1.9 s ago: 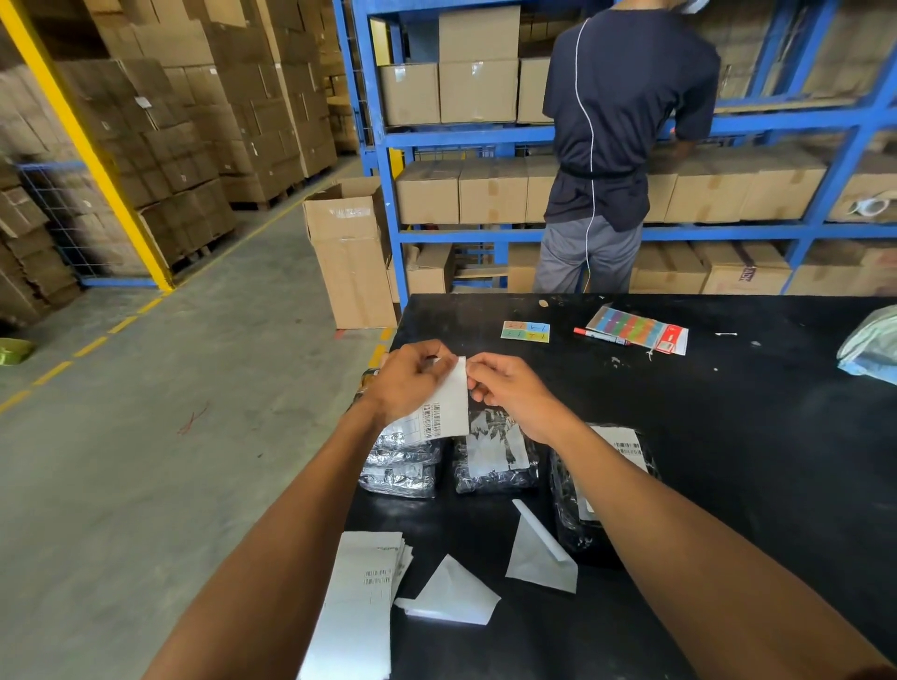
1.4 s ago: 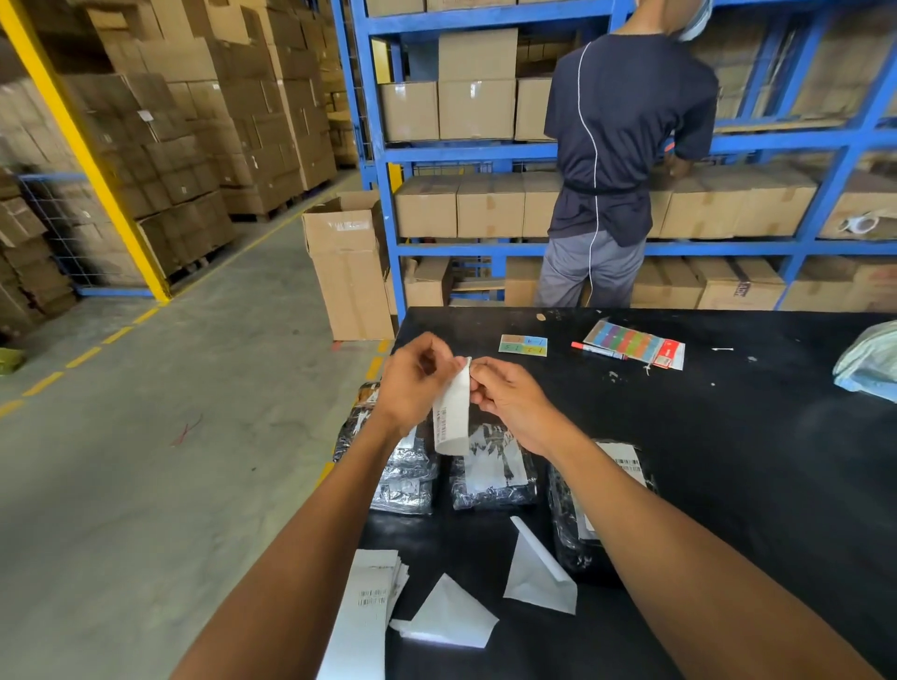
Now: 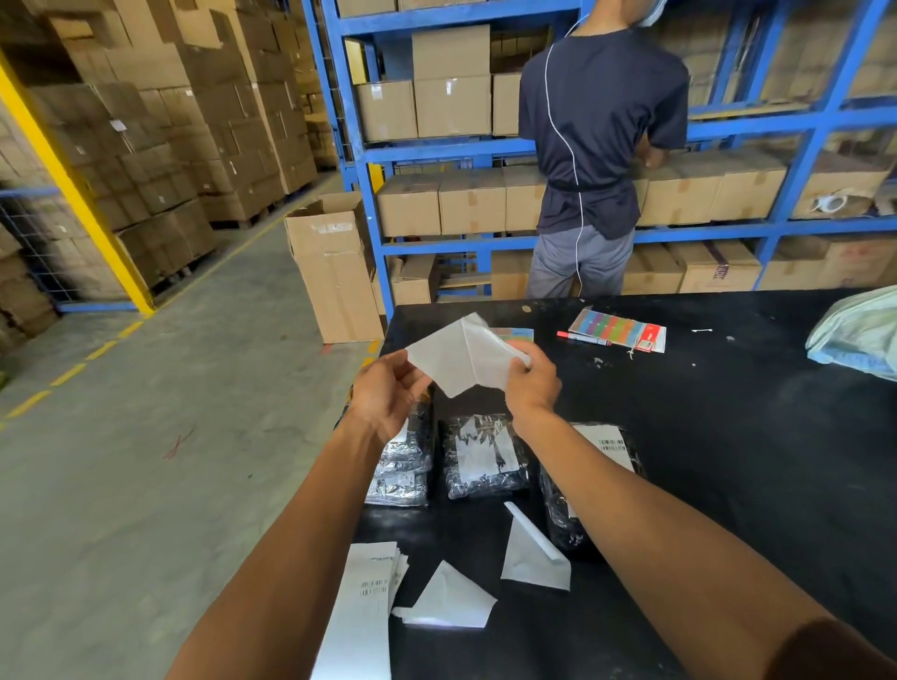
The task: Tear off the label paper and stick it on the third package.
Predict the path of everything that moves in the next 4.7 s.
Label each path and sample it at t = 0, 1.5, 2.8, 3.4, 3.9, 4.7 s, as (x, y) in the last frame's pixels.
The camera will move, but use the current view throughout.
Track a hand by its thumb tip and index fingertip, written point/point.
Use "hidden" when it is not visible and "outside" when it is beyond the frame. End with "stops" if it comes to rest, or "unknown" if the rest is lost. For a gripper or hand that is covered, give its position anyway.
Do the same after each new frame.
white shipping label: (446, 356) (484, 394) (476, 418) (471, 401) (483, 434) (481, 435)
translucent label backing sheet: (495, 355) (480, 522) stops
left hand: (407, 356)/(422, 352) (477, 431)/(479, 432) (452, 410)/(461, 390) (454, 400)/(453, 391) (468, 424)/(467, 417) (462, 438)/(466, 420)
right hand: (520, 365)/(505, 346) (493, 375)/(490, 384) (484, 420)/(479, 408) (500, 415)/(500, 419) (502, 433)/(502, 426) (509, 429)/(505, 427)

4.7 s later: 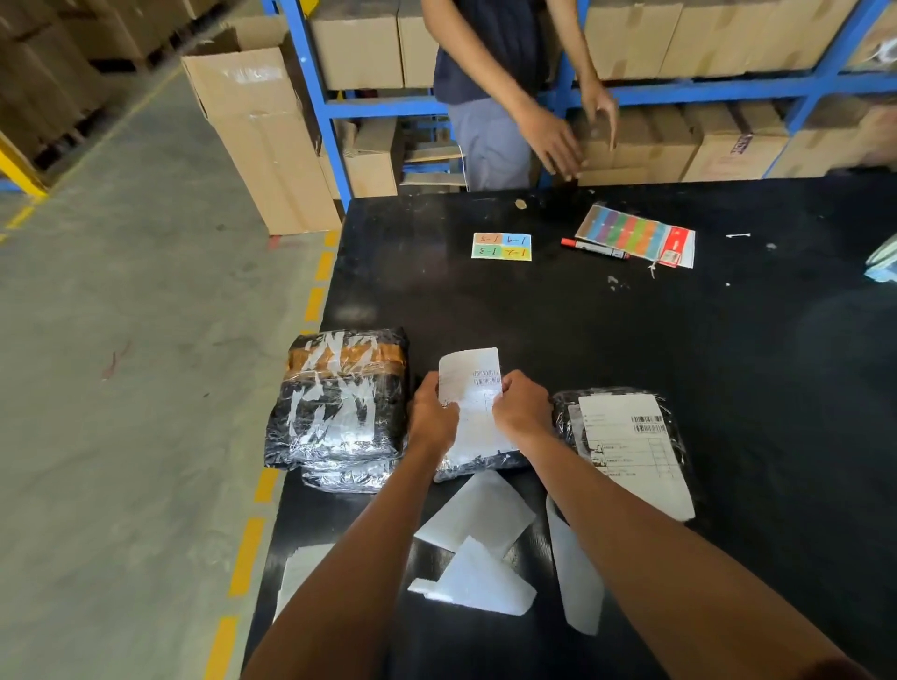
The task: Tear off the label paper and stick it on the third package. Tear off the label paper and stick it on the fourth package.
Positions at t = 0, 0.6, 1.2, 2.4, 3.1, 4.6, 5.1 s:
white shipping label: (474, 404) (476, 401) (478, 410) (458, 430) (460, 476) (624, 457) (657, 449)
black plastic-wrapped package: (476, 432) (476, 432) (476, 432) (468, 435) (474, 474) (631, 466) (650, 460)
left hand: (449, 409)/(454, 384) (451, 409)/(447, 377) (453, 392)/(458, 361) (444, 446)/(419, 425) (452, 504)/(428, 476) (455, 575)/(456, 521) (354, 566)/(355, 529)
right hand: (510, 396)/(504, 391) (506, 393)/(497, 390) (493, 386)/(479, 364) (474, 410)/(503, 429) (460, 428)/(497, 416) (620, 409)/(620, 388) (463, 471)/(462, 456)

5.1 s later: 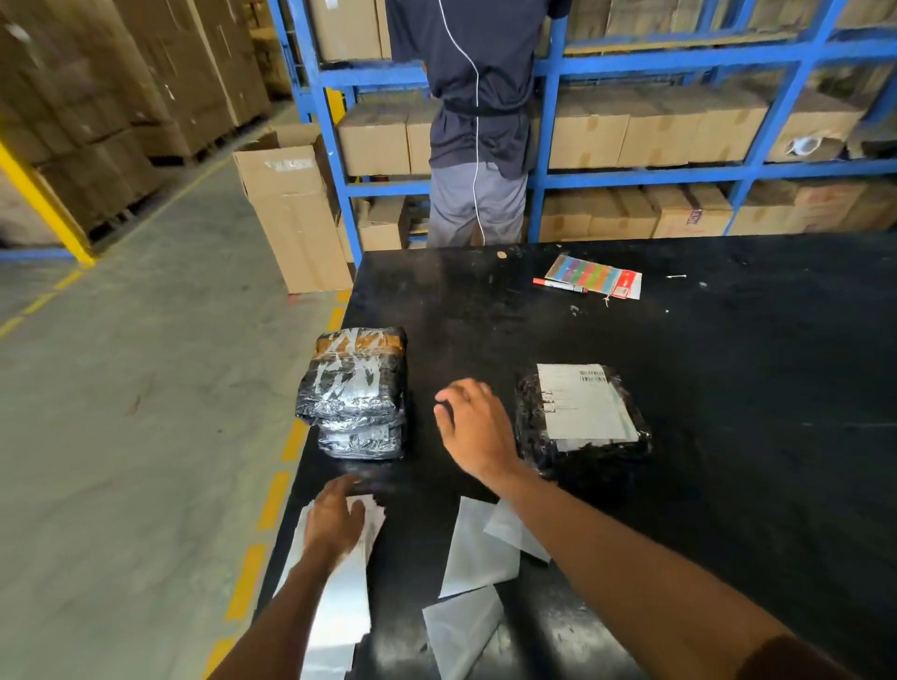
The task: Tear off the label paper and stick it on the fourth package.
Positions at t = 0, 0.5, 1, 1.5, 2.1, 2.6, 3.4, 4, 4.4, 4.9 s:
white shipping label: (334, 578) (334, 578) (341, 573) (402, 464) (414, 385) (404, 371) (406, 382) (445, 375) (455, 384) (424, 332)
left hand: (357, 507)/(359, 480) (310, 543)/(299, 521) (309, 541)/(299, 522) (347, 470)/(337, 462) (407, 362)/(401, 357) (404, 346)/(394, 342) (412, 347)/(398, 337) (419, 321)/(418, 323) (421, 326)/(417, 329) (390, 327)/(395, 327)
right hand: (442, 405)/(442, 402) (339, 558)/(369, 544) (359, 555)/(375, 546) (419, 445)/(414, 437) (435, 352)/(434, 344) (447, 336)/(440, 334) (450, 334)/(443, 340) (433, 329)/(423, 338) (430, 336)/(421, 340) (453, 330)/(449, 333)

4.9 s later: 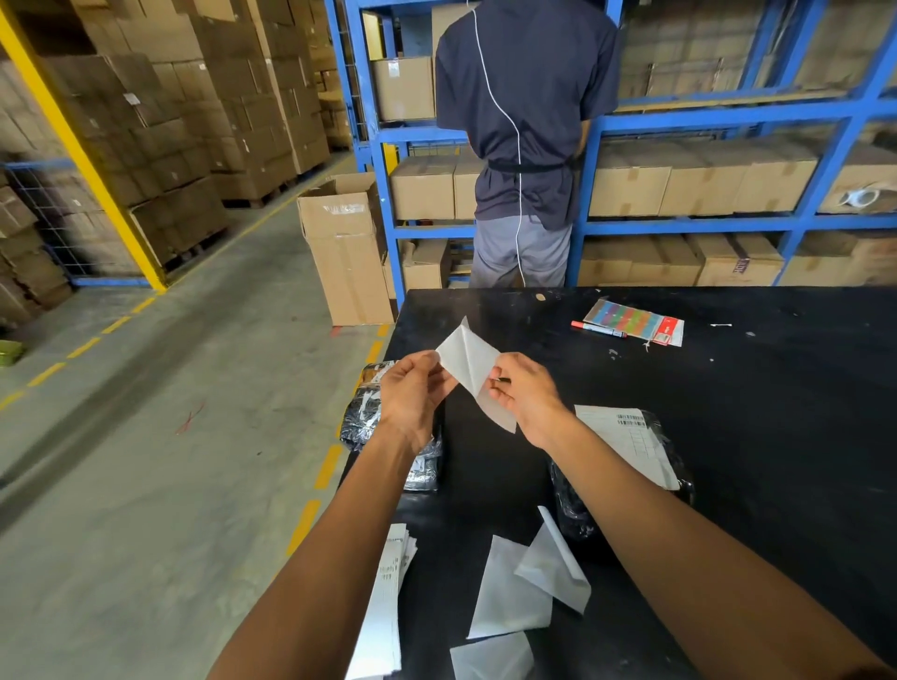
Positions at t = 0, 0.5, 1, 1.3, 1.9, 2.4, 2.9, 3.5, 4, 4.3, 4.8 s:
white shipping label: (469, 365) (457, 363) (374, 362) (400, 394) (431, 410) (410, 387) (392, 386) (394, 387) (398, 395) stops
translucent label backing sheet: (489, 388) (491, 375) (480, 438) (474, 559) (459, 589) stops
left hand: (437, 359)/(442, 359) (427, 362)/(433, 361) (332, 367)/(333, 360) (362, 383)/(361, 382) (398, 375)/(405, 369) (381, 384)/(382, 383) (367, 386)/(366, 382) (370, 390)/(369, 381) (384, 386)/(392, 379) (388, 377)/(394, 357) (378, 441)/(375, 375)
right hand: (495, 365)/(490, 368) (496, 365)/(490, 366) (510, 432)/(502, 430) (478, 551)/(477, 554) (449, 398)/(448, 394) (431, 391)/(430, 387) (415, 387)/(413, 384) (418, 390)/(417, 390) (416, 389)/(402, 382) (414, 376)/(420, 358) (403, 432)/(422, 373)

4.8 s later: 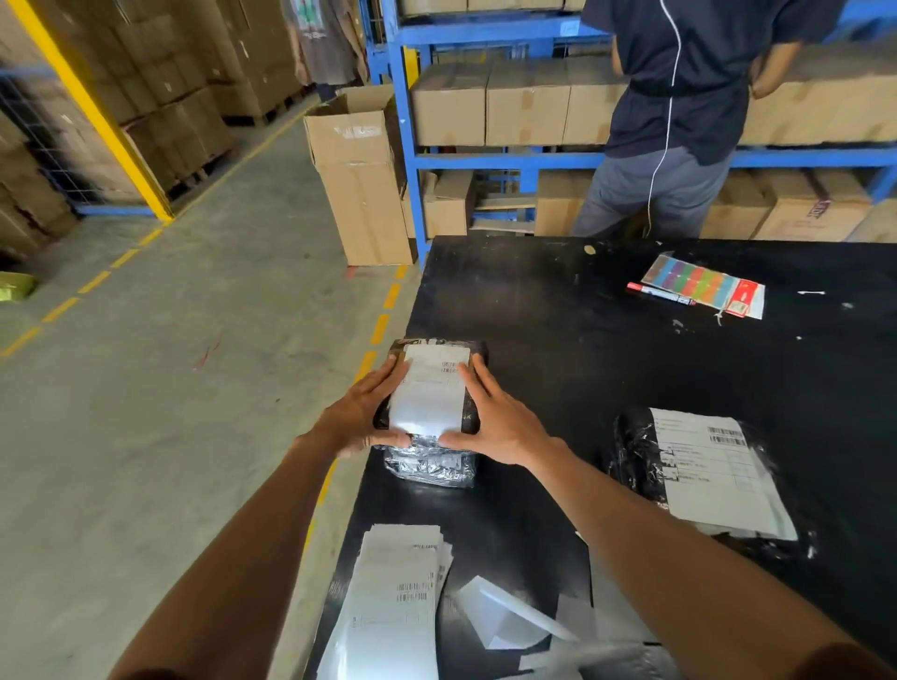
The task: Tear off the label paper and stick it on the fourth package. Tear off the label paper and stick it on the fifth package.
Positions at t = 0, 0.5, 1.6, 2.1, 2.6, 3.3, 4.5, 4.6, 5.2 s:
black package with orange tape: (430, 397) (429, 395) (524, 434) outside outside outside stops
white shipping label: (429, 390) (431, 388) (532, 442) outside outside outside stops
white shipping label: (391, 608) (391, 608) (391, 608) (391, 608) (391, 608) (391, 608) (450, 516) (458, 504) (477, 457)
left hand: (410, 442)/(404, 361) (405, 416)/(407, 361) (442, 461)/(436, 407) (456, 478)/(450, 418) (457, 486)/(444, 436) (418, 564)/(420, 540) (396, 524)/(410, 517) (443, 503)/(449, 497) (482, 439)/(475, 429)
right hand: (440, 438)/(462, 362) (468, 397)/(471, 363) (569, 371)/(568, 403) (692, 610)/(664, 627) (820, 642)/(810, 670) (535, 590)/(524, 575) (477, 490)/(474, 486) (485, 474)/(483, 468) (536, 419)/(520, 414)

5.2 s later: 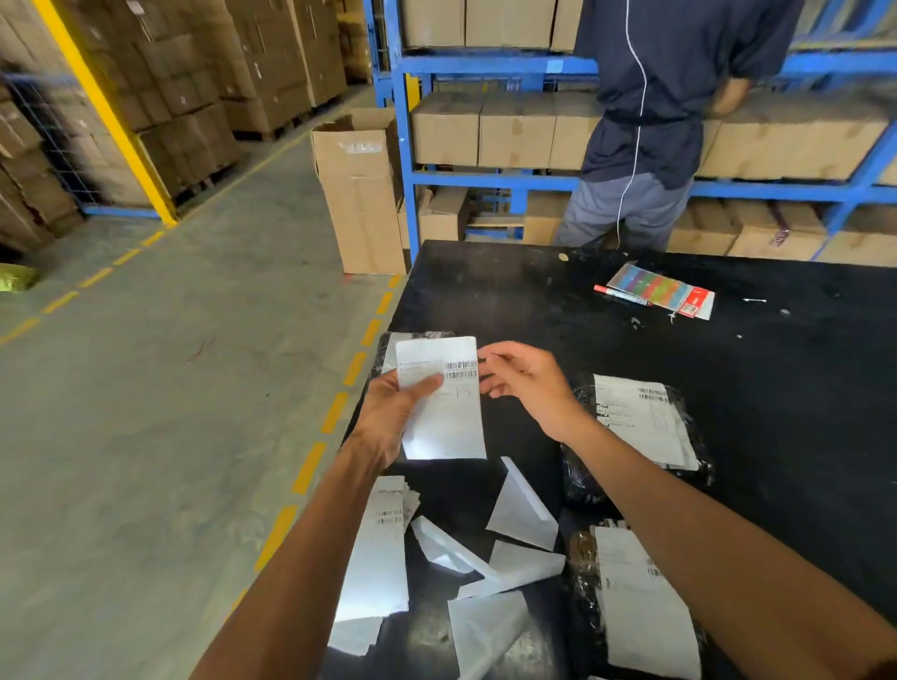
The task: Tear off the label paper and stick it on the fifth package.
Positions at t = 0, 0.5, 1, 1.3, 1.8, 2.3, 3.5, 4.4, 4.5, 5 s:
white shipping label: (442, 398) (444, 397) (452, 398) (475, 395) (490, 405) (477, 367) (377, 410) (492, 473) (510, 484) (507, 500)
translucent label backing sheet: hidden hidden hidden hidden hidden (479, 377) (497, 466) hidden hidden hidden
left hand: (443, 375)/(439, 370) (449, 373)/(439, 368) (457, 375)/(437, 360) (466, 352)/(460, 347) (459, 356)/(463, 355) (454, 359)/(460, 352) (351, 409)/(351, 405) (459, 456)/(475, 453) (455, 458)/(476, 460) (463, 495)/(466, 490)
right hand: (489, 361)/(477, 358) (486, 363)/(481, 364) (489, 361)/(480, 371) (479, 361)/(471, 368) (478, 372)/(472, 378) (468, 348)/(467, 350) (509, 448)/(501, 448) (517, 480)/(514, 474) (531, 480)/(533, 474) (537, 495)/(535, 494)

